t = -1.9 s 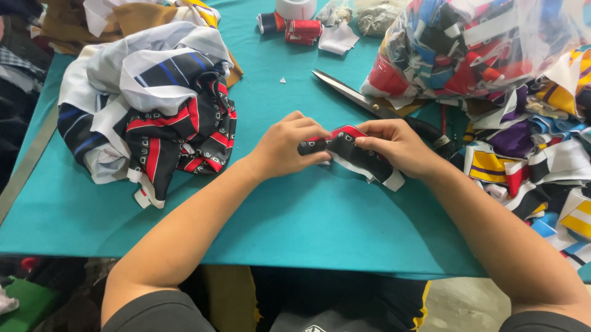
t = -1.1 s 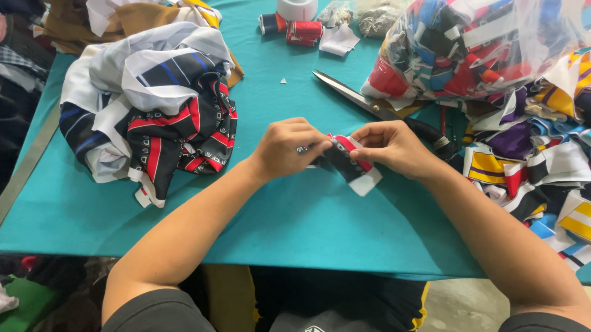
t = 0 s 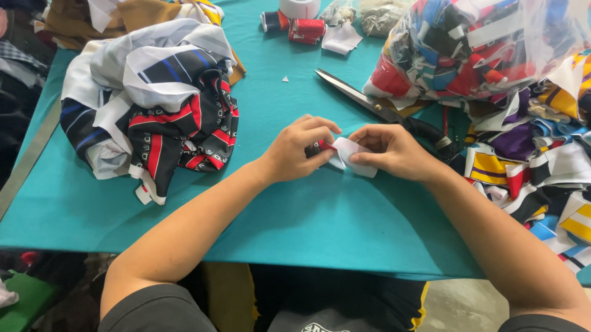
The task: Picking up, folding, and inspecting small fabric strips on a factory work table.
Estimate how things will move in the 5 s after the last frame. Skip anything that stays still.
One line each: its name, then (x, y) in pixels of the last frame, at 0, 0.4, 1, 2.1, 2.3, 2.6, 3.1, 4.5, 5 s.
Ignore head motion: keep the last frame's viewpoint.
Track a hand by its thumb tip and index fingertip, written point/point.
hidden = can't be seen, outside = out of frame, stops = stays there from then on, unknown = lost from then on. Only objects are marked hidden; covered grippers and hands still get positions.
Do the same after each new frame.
black and red patterned fabric strip: (340, 153) (334, 131) (338, 143) (339, 144) (338, 145) (337, 145) (343, 135) (339, 115) (337, 119)
left hand: (332, 148)/(329, 145) (322, 128)/(326, 132) (332, 146)/(339, 146) (333, 143)/(328, 144) (333, 143)/(328, 143) (333, 144)/(329, 145) (319, 145)/(319, 143) (280, 117)/(277, 115) (276, 122)/(276, 112)
right hand: (349, 159)/(343, 149) (365, 123)/(366, 120) (347, 139)/(344, 136) (368, 123)/(362, 119) (372, 126)/(372, 101) (360, 132)/(354, 129) (403, 102)/(395, 86) (405, 98)/(404, 83) (398, 109)/(402, 83)

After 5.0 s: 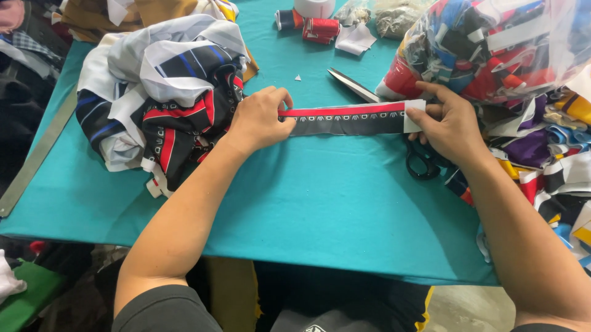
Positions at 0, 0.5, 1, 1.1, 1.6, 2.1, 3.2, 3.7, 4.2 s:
black and red patterned fabric strip: (349, 120) (348, 121) (350, 119) (348, 118) (344, 117) (347, 134) (302, 141) (324, 140) (346, 158)
left hand: (288, 121)/(288, 111) (297, 103)/(286, 105) (294, 113)/(291, 105) (295, 110)/(290, 105) (287, 105)/(283, 106) (297, 128)/(292, 131) (296, 126)/(290, 131) (311, 135)/(314, 132) (316, 152)/(321, 143)
right hand: (411, 112)/(416, 85) (404, 121)/(404, 107) (409, 116)/(411, 101) (408, 114)/(408, 104) (407, 113)/(406, 118) (400, 116)/(402, 123) (305, 129)/(295, 129) (326, 140)/(321, 138) (371, 151)/(368, 147)

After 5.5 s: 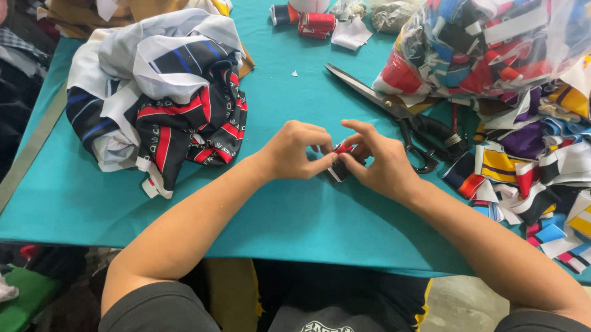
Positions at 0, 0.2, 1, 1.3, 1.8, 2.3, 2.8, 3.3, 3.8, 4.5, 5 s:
black and red patterned fabric strip: (342, 163) (338, 162) (336, 165) (338, 160) (346, 150) (347, 147) (347, 148) (348, 147) (349, 144) (348, 147) (347, 137)
left hand: (336, 154)/(326, 157) (334, 148)/(322, 151) (331, 168)/(320, 162) (337, 159)/(351, 120) (340, 148)/(343, 144) (338, 145)/(337, 139) (333, 140)/(341, 138) (338, 149)/(341, 135) (342, 150)/(340, 145) (345, 153)/(343, 156) (337, 142)/(344, 142)
right hand: (343, 154)/(340, 123) (342, 160)/(338, 126) (348, 157)/(356, 151) (348, 156)/(349, 149) (354, 142)/(349, 137) (353, 147)/(349, 138) (358, 144)/(347, 139) (353, 157)/(345, 139) (352, 154)/(348, 143) (351, 155)/(348, 145) (357, 145)/(352, 136)

